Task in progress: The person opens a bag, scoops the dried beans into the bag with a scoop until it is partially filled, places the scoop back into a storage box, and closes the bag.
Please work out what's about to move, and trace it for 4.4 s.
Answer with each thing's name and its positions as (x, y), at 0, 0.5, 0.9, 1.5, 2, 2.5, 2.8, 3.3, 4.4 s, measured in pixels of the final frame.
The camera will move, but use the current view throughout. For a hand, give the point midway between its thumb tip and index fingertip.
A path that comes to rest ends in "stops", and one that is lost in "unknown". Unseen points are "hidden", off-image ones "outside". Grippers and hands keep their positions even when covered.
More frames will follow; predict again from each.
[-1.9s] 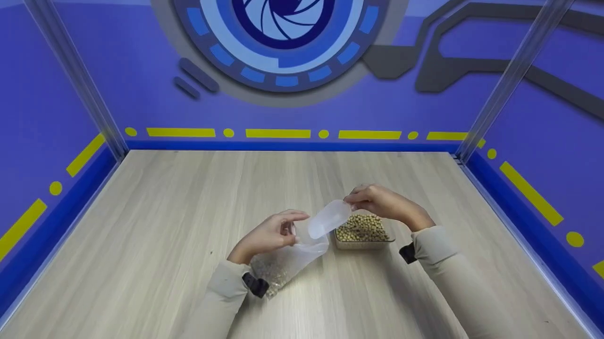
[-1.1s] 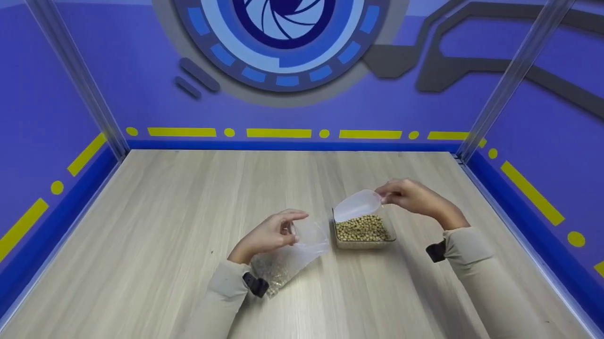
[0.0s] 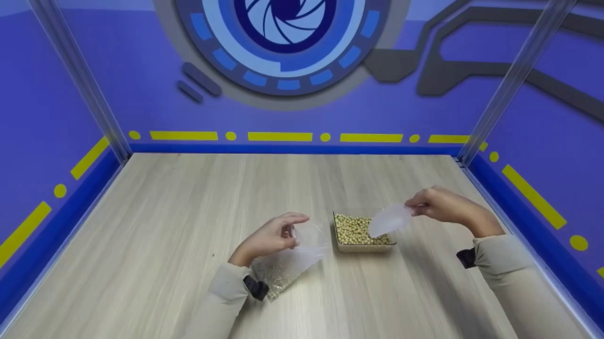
translucent plastic scoop: (391, 219) (398, 222) (399, 224) (392, 229) (387, 230) (383, 230) (380, 227) (377, 225) (371, 226)
right hand: (411, 213) (416, 216) (417, 221) (408, 226) (401, 229) (402, 232) (395, 225) (392, 223) (381, 233)

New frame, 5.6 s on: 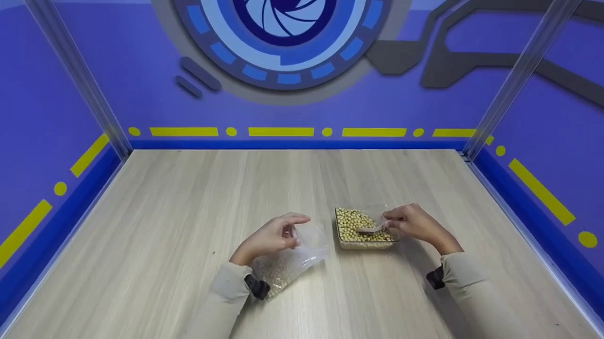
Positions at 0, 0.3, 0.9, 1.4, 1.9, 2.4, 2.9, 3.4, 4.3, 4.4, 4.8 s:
translucent plastic scoop: (371, 222) (370, 222) (370, 222) (368, 222) (367, 220) (366, 220) (367, 220) (368, 220) (367, 217) (366, 217) (362, 213)

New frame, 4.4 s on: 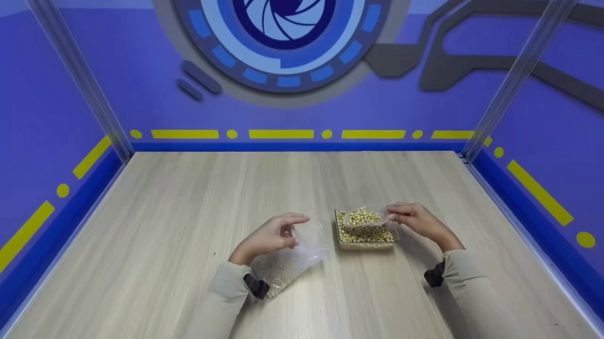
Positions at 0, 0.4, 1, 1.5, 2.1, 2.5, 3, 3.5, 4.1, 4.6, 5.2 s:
translucent plastic scoop: (365, 218) (361, 214) (349, 215) (340, 218) (334, 220) stops
right hand: (389, 217) (384, 213) (370, 213) (361, 215) (355, 216) stops

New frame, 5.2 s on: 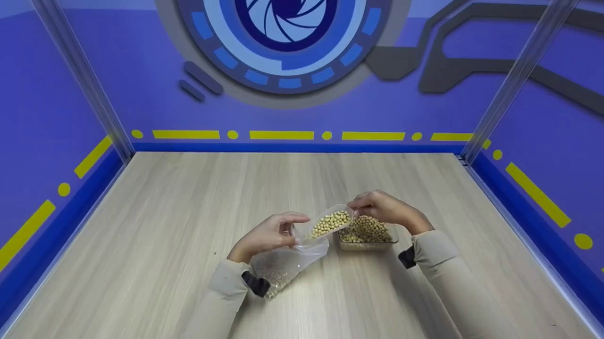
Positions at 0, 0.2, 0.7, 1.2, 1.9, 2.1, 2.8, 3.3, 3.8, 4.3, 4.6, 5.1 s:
translucent plastic scoop: (332, 220) (332, 220) (332, 220) (332, 220) (331, 220) (331, 220) (336, 215) (343, 212) (353, 213) (367, 214) (378, 216) (389, 221)
right hand: (354, 215) (354, 214) (354, 214) (353, 214) (353, 214) (353, 214) (358, 210) (367, 210) (377, 211) (391, 211) (399, 214) (409, 217)

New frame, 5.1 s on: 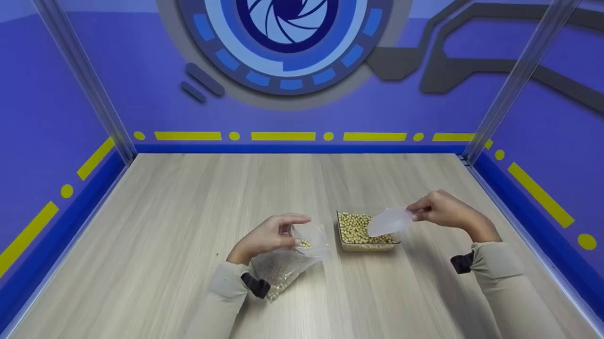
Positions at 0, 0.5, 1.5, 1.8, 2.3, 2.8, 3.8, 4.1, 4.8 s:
translucent plastic scoop: (391, 221) (398, 224) (397, 229) (392, 231) (387, 232) (383, 230) (378, 226) (375, 225) (371, 226)
right hand: (412, 218) (418, 219) (415, 228) (411, 233) (404, 233) (399, 229) (392, 226) (389, 228) (385, 231)

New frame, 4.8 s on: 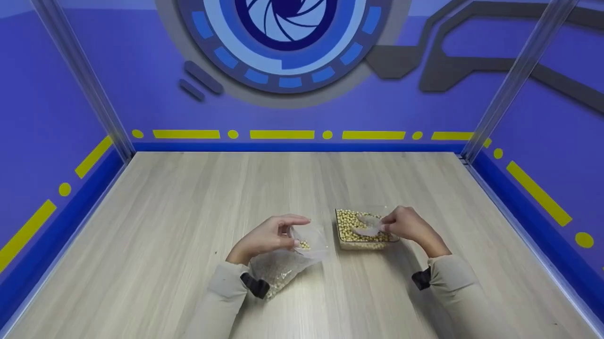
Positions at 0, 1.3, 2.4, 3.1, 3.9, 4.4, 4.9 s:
right hand: (383, 229) (383, 224) (384, 220) (386, 219) stops

